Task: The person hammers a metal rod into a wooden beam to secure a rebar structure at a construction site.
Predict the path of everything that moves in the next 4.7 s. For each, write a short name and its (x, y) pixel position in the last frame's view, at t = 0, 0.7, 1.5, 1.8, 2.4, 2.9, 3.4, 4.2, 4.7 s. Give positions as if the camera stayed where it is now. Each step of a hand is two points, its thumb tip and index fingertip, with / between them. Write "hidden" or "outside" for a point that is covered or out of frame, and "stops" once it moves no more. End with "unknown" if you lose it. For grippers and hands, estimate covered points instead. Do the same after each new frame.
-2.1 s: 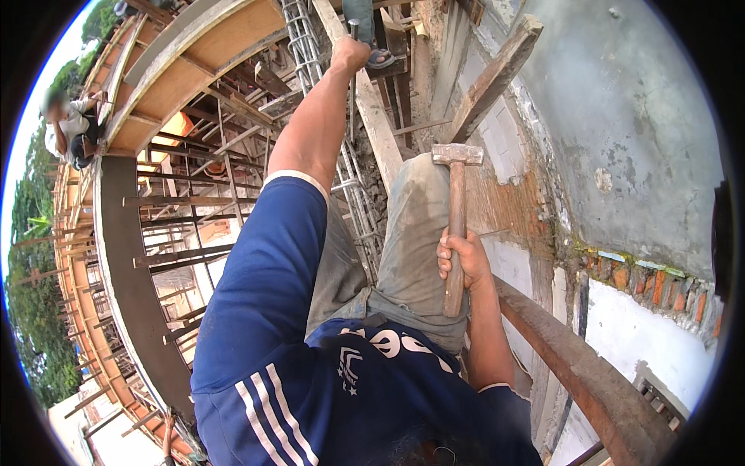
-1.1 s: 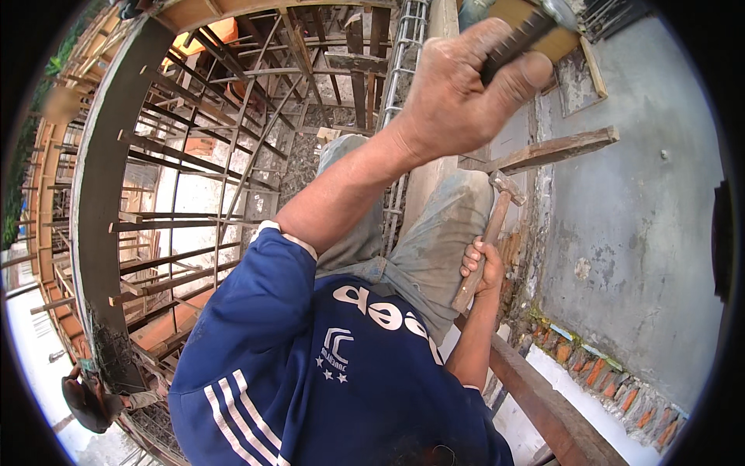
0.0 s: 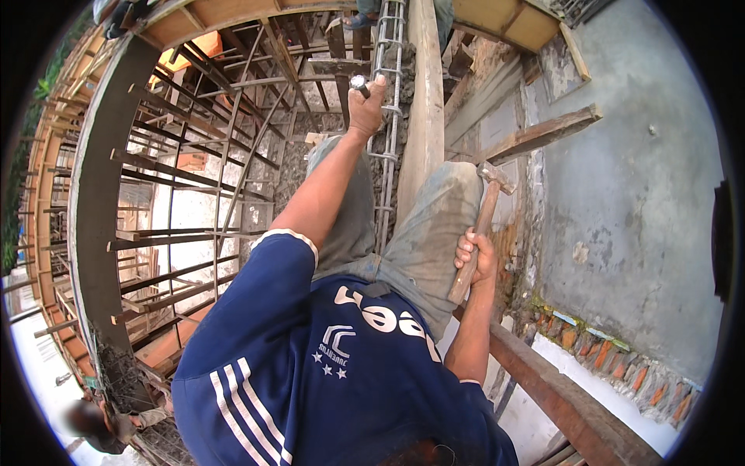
wooden-handled sledge hammer: (484, 218) (490, 217) (505, 214) (497, 220) (478, 222) (495, 197) (555, 145) (553, 229) (654, 305)
long steel chisel rod: (365, 103) (400, 102) (399, 101) (383, 105) (334, 9) (380, 68) (363, 36) (464, 99) (484, 98)
left hand: (387, 74)/(384, 98) (419, 88)/(404, 105) (416, 91)/(411, 111) (401, 93)/(395, 115) outside/(354, 20) (399, 58)/(393, 70) (381, 26)/(375, 46) (496, 125)/(470, 117) (512, 118)/(492, 112)
right hand: (473, 233)/(472, 232) (477, 232)/(476, 231) (498, 223)/(496, 224) (488, 231)/(485, 230) (468, 235)/(467, 237) (470, 231)/(473, 231) (473, 168)/(499, 144) (513, 255)/(522, 237) (624, 299)/(641, 280)

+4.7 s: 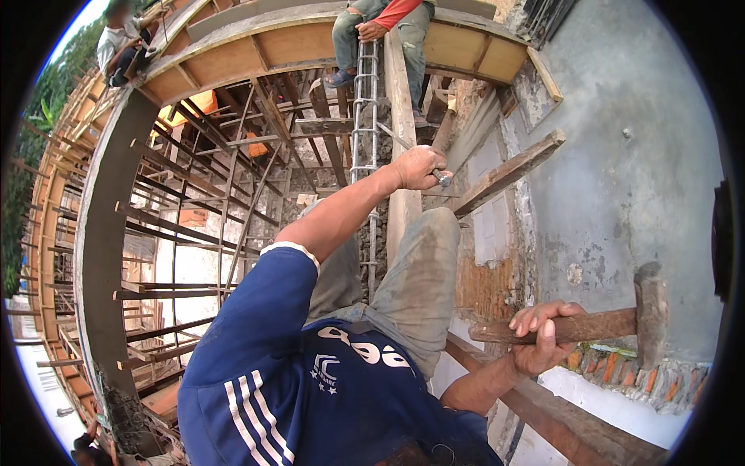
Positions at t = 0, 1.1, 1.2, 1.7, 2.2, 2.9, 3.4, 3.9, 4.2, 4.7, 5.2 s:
wooden-handled sledge hammer: (588, 326) (420, 216) (447, 211) (387, 229) (375, 217) (416, 248) (435, 228) (442, 231) (541, 243) (460, 212) (413, 191)
long steel chisel rod: (421, 161) (381, 141) (378, 143) (360, 147) (347, 143) (395, 119) (409, 157) (415, 152) (401, 148) (393, 144) (376, 139)
left hand: (449, 174)/(432, 171) (409, 122)/(402, 134) (403, 126)/(396, 138) (380, 120)/(377, 133) (371, 133)/(366, 145) (418, 116)/(405, 130) (431, 176)/(418, 177) (435, 145)/(424, 155) (421, 139)/(412, 150) (409, 137)/(403, 148) (389, 128)/(384, 139)
right hand: (549, 327)/(568, 306) (401, 228)/(408, 225) (424, 232)/(431, 228) (371, 243)/(375, 242) (368, 238)/(375, 237) (398, 262)/(402, 261) (417, 246)/(421, 247) (420, 241)/(427, 241) (475, 238)/(486, 237) (426, 227)/(433, 226) (390, 213)/(392, 217)

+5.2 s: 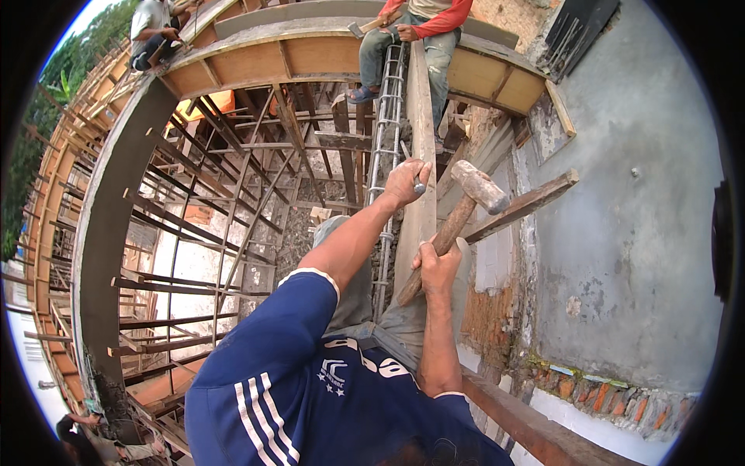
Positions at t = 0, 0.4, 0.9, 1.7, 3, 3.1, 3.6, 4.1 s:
wooden-handled sledge hammer: (449, 231) (419, 246) (476, 235) (474, 206) (610, 199) (493, 188) (588, 163) (448, 221)
long steel chisel rod: (413, 175) (411, 179) (439, 139) (444, 167) (414, 121) (419, 129) (413, 126) (404, 151)
left hand: (428, 166)/(420, 175) (426, 172)/(419, 180) (456, 115)/(446, 129) (460, 173)/(445, 175) (435, 108)/(432, 120) (441, 114)/(437, 124) (432, 118)/(428, 125) (417, 167)/(408, 158)
right hand: (426, 249)/(428, 253) (413, 262)/(417, 261) (451, 242)/(455, 243) (456, 214)/(458, 217) (621, 179)/(611, 190) (460, 180)/(467, 182) (578, 130)/(574, 144) (425, 230)/(429, 232)

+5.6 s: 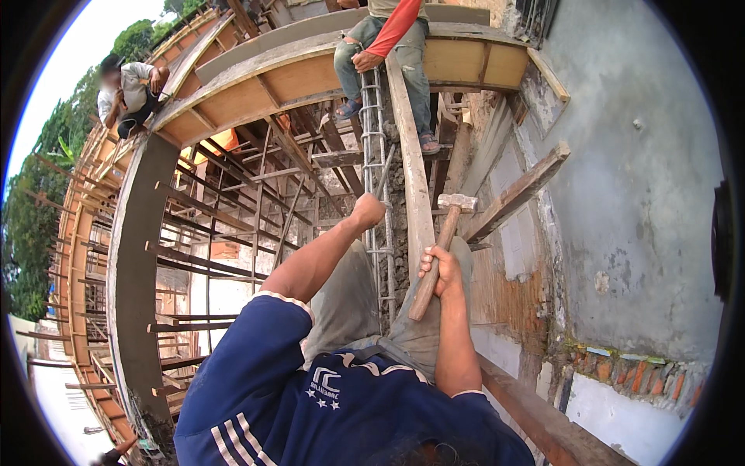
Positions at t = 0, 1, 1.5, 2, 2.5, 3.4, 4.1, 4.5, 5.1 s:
wooden-handled sledge hammer: (441, 247) (438, 254) (442, 251) (440, 254) (414, 249) (336, 37) (312, 3) (348, 133) (382, 247)
long steel chisel rod: (378, 191) (365, 210) (367, 195) (366, 199) (360, 228) (358, 192) (343, 189) (338, 184) (323, 154)
left hand: (377, 206)/(377, 210) (364, 219)/(367, 229) (364, 205)/(368, 223) (367, 212)/(368, 229) (358, 267)/(352, 278) (362, 217)/(364, 229) (347, 200)/(351, 210) (340, 188)/(344, 197) (323, 156)/(327, 164)
right hand: (430, 245)/(432, 249) (427, 254)/(428, 257) (430, 248)/(431, 252) (430, 254)/(430, 258) (402, 256)/(402, 258) (335, 88)/(342, 58) (317, 56)/(320, 24) (347, 150)/(355, 129) (377, 288)/(400, 260)

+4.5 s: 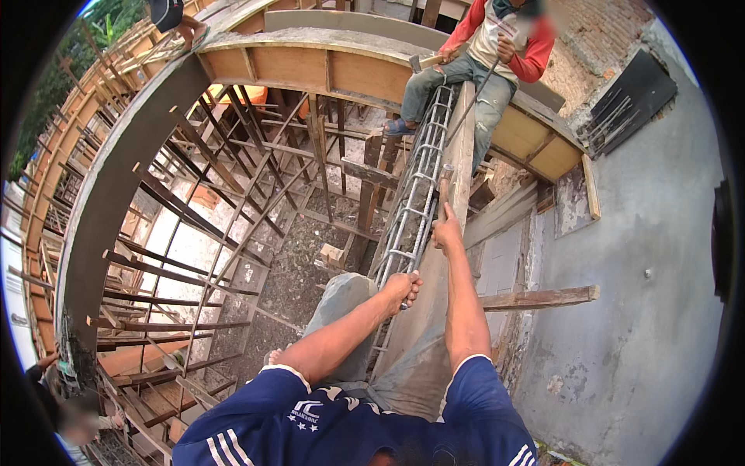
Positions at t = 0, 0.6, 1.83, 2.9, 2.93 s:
wooden-handled sledge hammer: (443, 200) (451, 349) (394, 448) stops
long steel chisel rod: (419, 256) (427, 224) outside outside outside
left hand: (419, 261)/(420, 273) (425, 225)/(428, 238) outside outside outside
right hand: (436, 219)/(449, 199) (436, 387)/(459, 363) outside/(397, 454) outside/(395, 450) outside/(395, 450)

